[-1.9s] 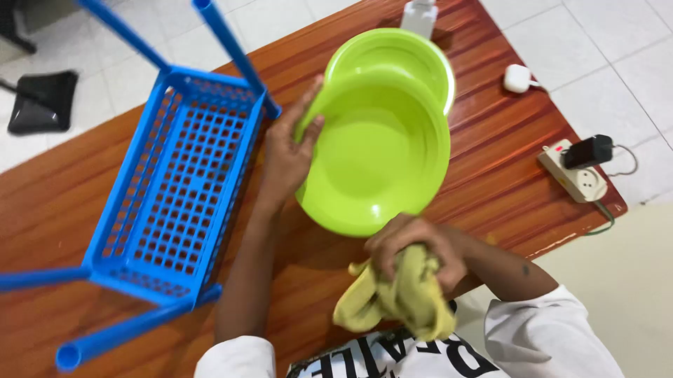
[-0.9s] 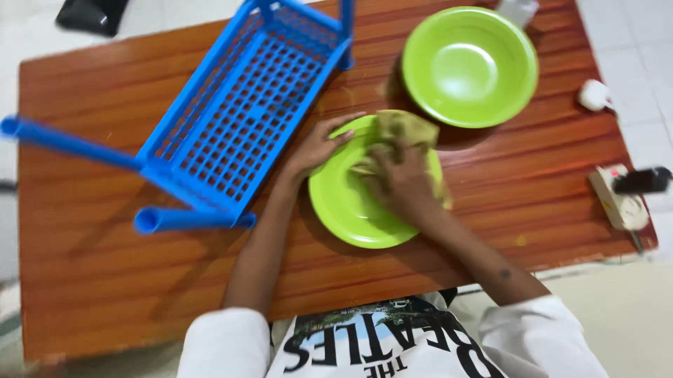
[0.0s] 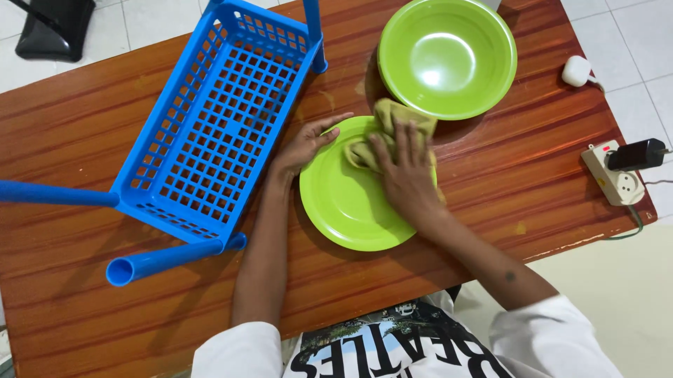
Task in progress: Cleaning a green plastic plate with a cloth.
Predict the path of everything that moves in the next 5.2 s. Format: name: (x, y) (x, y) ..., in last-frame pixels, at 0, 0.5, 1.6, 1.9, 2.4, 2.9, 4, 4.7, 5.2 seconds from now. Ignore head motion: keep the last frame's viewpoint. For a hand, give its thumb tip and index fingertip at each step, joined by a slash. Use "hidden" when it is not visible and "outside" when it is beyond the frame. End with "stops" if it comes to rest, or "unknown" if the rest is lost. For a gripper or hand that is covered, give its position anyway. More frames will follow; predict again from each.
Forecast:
yellow-green cloth: (394, 142) (390, 141) (366, 138) (367, 133) (363, 143) (341, 165) (351, 174) (359, 167) (347, 179)
left hand: (341, 131)/(354, 117) (335, 121)/(349, 116) (329, 124)/(345, 118) (330, 119)/(345, 112) (336, 121)/(350, 116) (330, 110)/(350, 113) stops
right hand: (382, 167)/(376, 134) (375, 175)/(367, 141) (353, 169)/(344, 139) (358, 171)/(347, 140) (357, 173)/(349, 155) (351, 205)/(334, 183) (338, 207)/(327, 168) (342, 191)/(338, 150) (344, 210)/(326, 176)

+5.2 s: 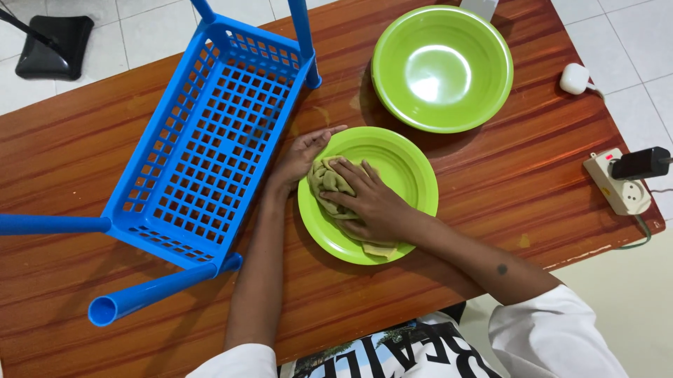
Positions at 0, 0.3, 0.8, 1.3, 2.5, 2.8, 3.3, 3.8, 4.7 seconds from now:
yellow-green cloth: (344, 197) (363, 176) (342, 188) (350, 182) (353, 187) (347, 190) (360, 185) (369, 178) (371, 174)
left hand: (329, 132)/(347, 130) (332, 131)/(348, 129) (327, 130)/(346, 129) (330, 129)/(348, 127) (332, 133)/(349, 130) (333, 133)/(349, 129) (339, 140)/(343, 128) stops
right hand: (342, 229)/(323, 195) (350, 197)/(342, 165) (346, 218)/(326, 191) (344, 206)/(331, 174) (348, 210)/(334, 182) (349, 224)/(328, 199) (355, 212)/(337, 187) (357, 202)/(345, 175) (360, 194)/(351, 163)

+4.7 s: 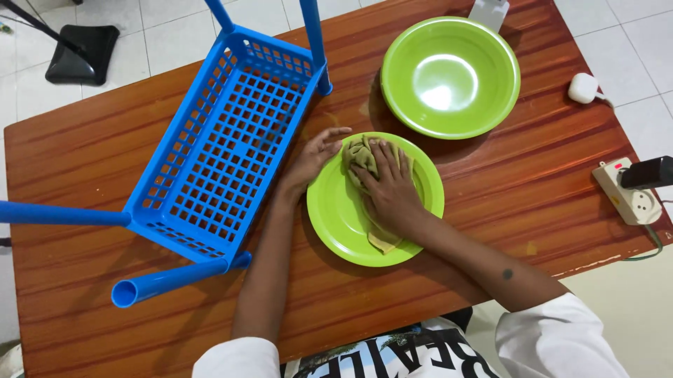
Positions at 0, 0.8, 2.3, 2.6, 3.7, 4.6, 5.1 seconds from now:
yellow-green cloth: (374, 176) (349, 192) (366, 180) (376, 171) (359, 189) (365, 181) (376, 170)
right hand: (364, 196)/(355, 165) (355, 215)/(331, 196) (354, 203)/(346, 172) (362, 189)/(361, 164) (356, 214)/(340, 188) (359, 205)/(350, 178) (365, 188)/(362, 163)

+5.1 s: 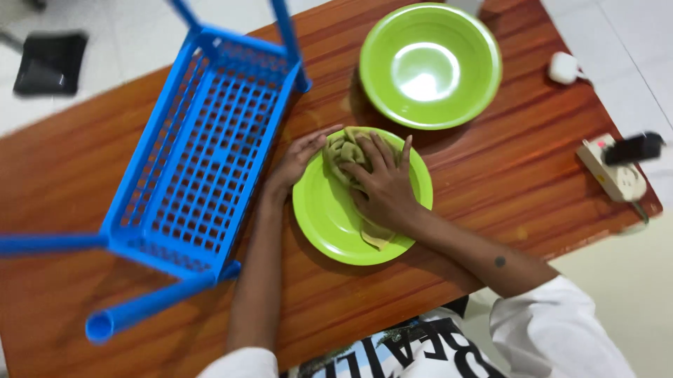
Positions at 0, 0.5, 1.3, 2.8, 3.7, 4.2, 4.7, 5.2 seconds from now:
yellow-green cloth: (360, 171) (365, 168) (364, 172) (350, 183) stops
left hand: (325, 137)/(341, 129) (326, 136)/(342, 129) (326, 138)/(340, 129) (318, 135)/(319, 125) outside (407, 351)/(432, 338) (322, 203)/(332, 197) (434, 249)/(449, 225)
right hand: (350, 190)/(345, 165) (354, 189)/(349, 161) (349, 189)/(343, 165) (349, 206)/(331, 185) stops

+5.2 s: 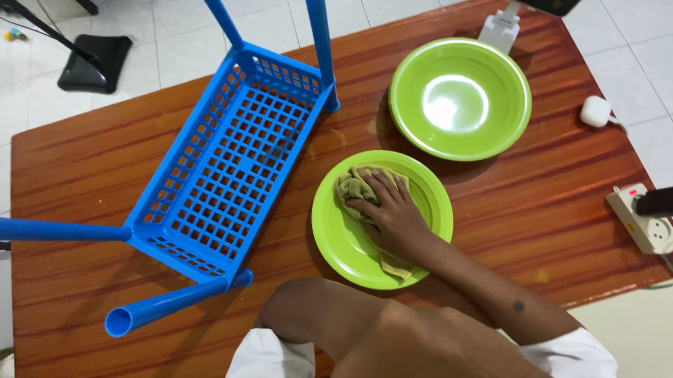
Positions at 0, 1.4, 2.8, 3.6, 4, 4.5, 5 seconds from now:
yellow-green cloth: (371, 204) (383, 233) (410, 211) (375, 187) (375, 189) (360, 212) (377, 189)
left hand: (465, 298)/(481, 274) (345, 158)/(359, 148) (344, 151)/(363, 152) stops
right hand: (363, 226)/(351, 202) (370, 257)/(357, 222) (395, 232)/(384, 196) (369, 217)/(354, 192) (368, 215)/(354, 188) (357, 241)/(339, 217) (364, 216)/(352, 192)

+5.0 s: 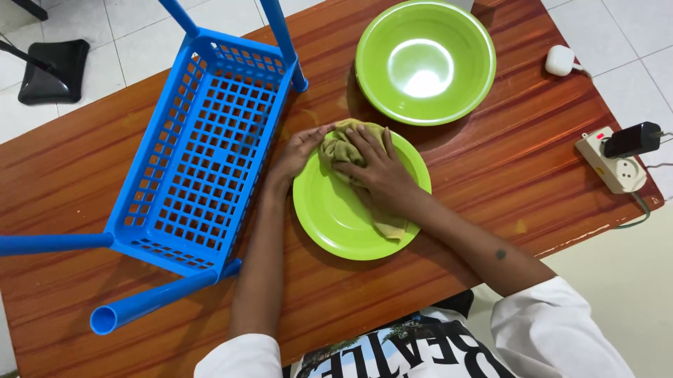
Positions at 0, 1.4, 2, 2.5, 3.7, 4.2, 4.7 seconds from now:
yellow-green cloth: (355, 163) (354, 170) (353, 170) (353, 172) (341, 180) (344, 177) (355, 160)
right hand: (346, 191)/(331, 168) (347, 190)/(336, 166) (351, 198)/(333, 179) (353, 189)/(335, 165) (348, 204)/(330, 185) (349, 209)/(327, 192) (353, 183)/(339, 157)

